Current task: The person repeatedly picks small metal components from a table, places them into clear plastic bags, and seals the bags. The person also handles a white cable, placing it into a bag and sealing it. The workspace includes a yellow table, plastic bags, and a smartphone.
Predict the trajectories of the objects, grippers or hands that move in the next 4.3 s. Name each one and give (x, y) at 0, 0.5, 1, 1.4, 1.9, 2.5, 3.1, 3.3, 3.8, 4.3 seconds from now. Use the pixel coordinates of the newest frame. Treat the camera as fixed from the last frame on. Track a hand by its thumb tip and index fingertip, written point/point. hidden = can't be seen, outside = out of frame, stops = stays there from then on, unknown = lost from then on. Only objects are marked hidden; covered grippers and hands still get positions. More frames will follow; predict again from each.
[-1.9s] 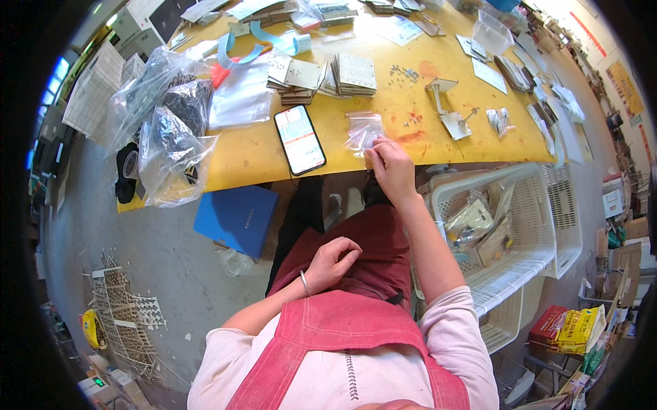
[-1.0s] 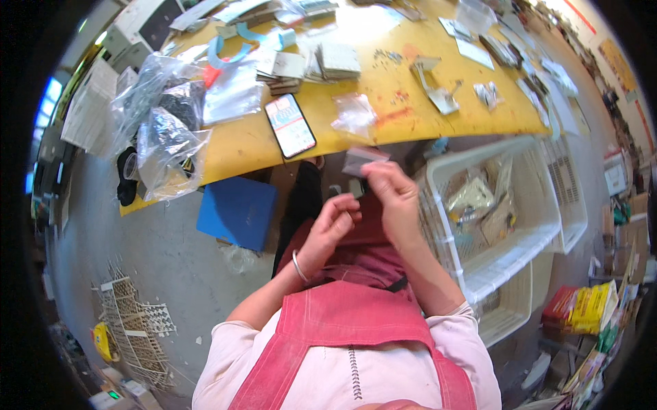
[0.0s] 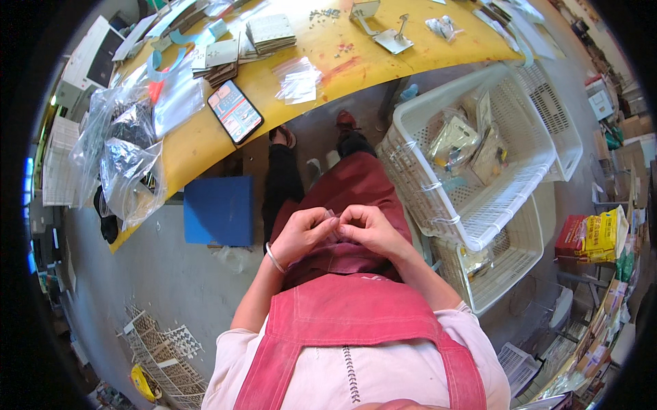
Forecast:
small clear zip bag: (334, 222) (344, 202) (330, 209) (332, 204) (336, 202) (340, 220) (344, 201) (337, 209) stops
left hand: (336, 220)/(332, 226) (337, 218)/(334, 219) (326, 216)/(327, 225) (327, 214)/(329, 219) (330, 215)/(332, 218) (338, 219)/(335, 218) (334, 209)/(331, 204) (333, 206)/(331, 205) (325, 202)/(324, 201) (321, 201)/(321, 199)
right hand: (338, 228)/(339, 229) (333, 221)/(339, 222) (326, 226)/(334, 229) (331, 222)/(338, 223) (336, 220)/(342, 220) (342, 221)/(344, 217) (339, 220)/(342, 217) (342, 209)/(343, 194) (347, 194)/(347, 197) (346, 200)/(349, 184)

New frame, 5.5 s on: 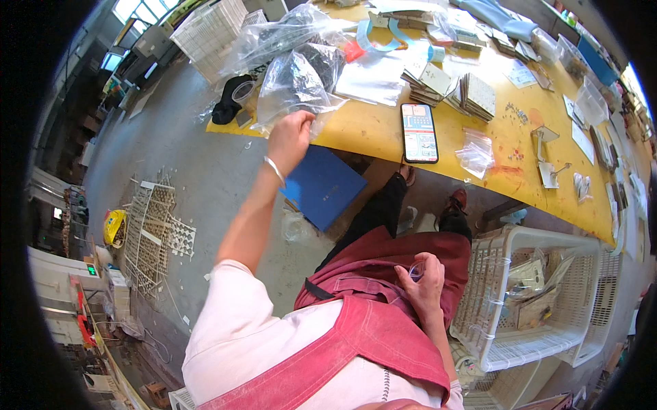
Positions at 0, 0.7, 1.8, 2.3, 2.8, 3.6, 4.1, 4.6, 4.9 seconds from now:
small clear zip bag: (416, 271) (413, 272) (435, 261) (432, 261) (430, 262) (438, 254) (450, 252) (461, 241) (471, 237)
pinch of small metal screws: hidden hidden hidden hidden (509, 157) (509, 157) (507, 156) (498, 153) (503, 191)
left hand: (309, 121)/(311, 117) (304, 119)/(299, 116) (414, 254)/(419, 251) (430, 263)/(433, 259) (431, 272)/(433, 264) (495, 151)/(505, 147) (498, 157)/(503, 154) (494, 156)/(499, 154) (497, 197)/(504, 193)
right hand: (397, 269)/(416, 259) (396, 268)/(415, 259) (420, 258)/(440, 250) (421, 256)/(435, 249) (423, 257)/(432, 251) (432, 256)/(447, 235) (441, 252)/(460, 233) (453, 242)/(470, 225) (463, 236)/(480, 220)

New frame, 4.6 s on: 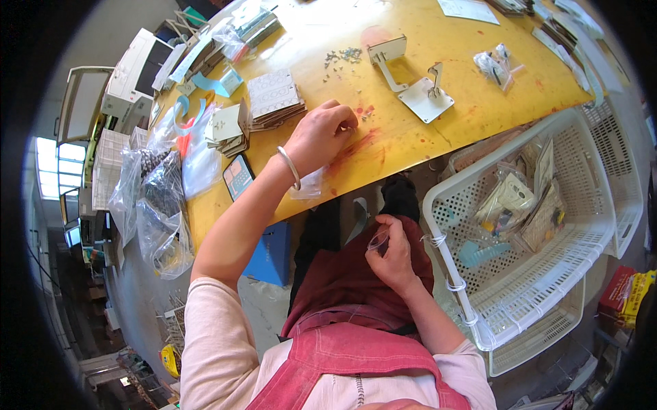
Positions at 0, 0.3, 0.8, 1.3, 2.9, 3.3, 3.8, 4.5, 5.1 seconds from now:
small clear zip bag: (379, 242) (385, 233) (378, 240) (371, 248) (383, 189) (380, 193) (379, 188) (381, 182) (361, 241)
pinch of small metal screws: (345, 128) (356, 187) hidden hidden hidden hidden hidden hidden hidden
left hand: (346, 133)/(350, 125) (358, 195)/(364, 185) (371, 256)/(369, 252) (367, 267)/(360, 262) (356, 158)/(351, 120) (380, 191)/(365, 129) (390, 204)/(380, 142) (380, 225)/(369, 160) (348, 215)/(369, 214)
right hand: (371, 248)/(378, 219) (375, 238)/(384, 209) (363, 242)/(377, 220) (355, 249)/(370, 241) (367, 186)/(383, 173) (365, 183)/(382, 170) (365, 181)/(382, 165) (365, 174)/(384, 157) (367, 231)/(370, 225)

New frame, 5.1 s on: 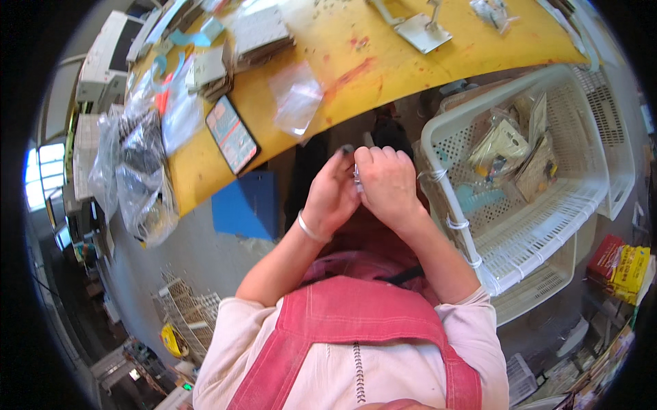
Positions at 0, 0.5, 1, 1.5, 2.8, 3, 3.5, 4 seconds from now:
small clear zip bag: (357, 177) (388, 192) (369, 202) (377, 207) (349, 221) (347, 222) (348, 216) (339, 217)
left hand: (341, 151)/(364, 150) (324, 165)/(344, 165) (306, 193)/(361, 180) (363, 230)/(361, 221) (348, 234)/(344, 232) (348, 233)/(347, 230) (345, 234)/(344, 230) (322, 221)/(319, 217)
right hand: (363, 167)/(366, 160) (368, 192)/(379, 184) (355, 198)/(367, 190) (358, 205)/(375, 195) (342, 219)/(344, 211) (343, 218)/(343, 210) (343, 216)/(346, 200) (332, 217)/(337, 195)

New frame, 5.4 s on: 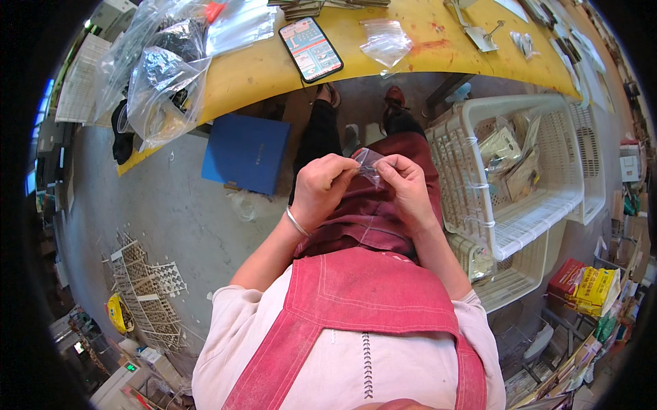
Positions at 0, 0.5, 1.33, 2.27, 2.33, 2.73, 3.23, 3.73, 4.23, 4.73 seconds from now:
small clear zip bag: (369, 167) (370, 167) (371, 161) (381, 170) (380, 171) (380, 171) (384, 176) (389, 180) (392, 172) (404, 169)
white cable: (465, 140) (465, 140) (465, 140) (471, 144) (470, 144) (467, 143) (468, 141) (473, 138) (463, 129) (451, 134)
left hand: (352, 172)/(354, 168) (356, 163)/(355, 154) (395, 171)/(391, 166) (404, 182)/(395, 178) (404, 182)/(394, 178) (403, 184)/(395, 179) (404, 190)/(401, 182) (411, 195)/(413, 187) (416, 190)/(409, 181) (423, 184)/(416, 177)
right hand: (381, 163)/(377, 167) (373, 175)/(371, 176) (408, 178)/(410, 167) (470, 145)/(477, 138) (470, 144)/(477, 137) (472, 146)/(470, 137) (471, 144)/(468, 139) (476, 139)/(479, 139) (481, 130)/(479, 131) (499, 136)/(502, 143)

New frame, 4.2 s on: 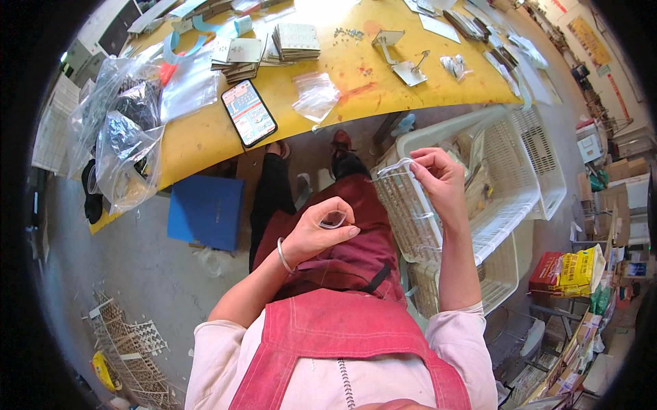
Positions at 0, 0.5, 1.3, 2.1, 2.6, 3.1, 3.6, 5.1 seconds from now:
small clear zip bag: (333, 219) (347, 213) (365, 219) (363, 220) (362, 222) (361, 224) (358, 230) (350, 215)
white cable: (396, 167) (377, 178) (367, 210) (360, 216) (358, 219) (360, 221) (357, 230) (347, 213)
left hand: (357, 232)/(350, 225) (367, 225)/(360, 219) (382, 227)/(376, 218) (378, 229)/(374, 214) (376, 233)/(373, 220) (378, 234)/(372, 223) (372, 232)/(366, 223) (363, 216)/(354, 211)
right hand: (414, 164)/(412, 165) (425, 169)/(428, 174) (406, 199)/(410, 202) (372, 224)/(371, 217) (359, 232)/(360, 224) (370, 235)/(368, 209) (367, 228)/(361, 223) (354, 228)/(358, 219)

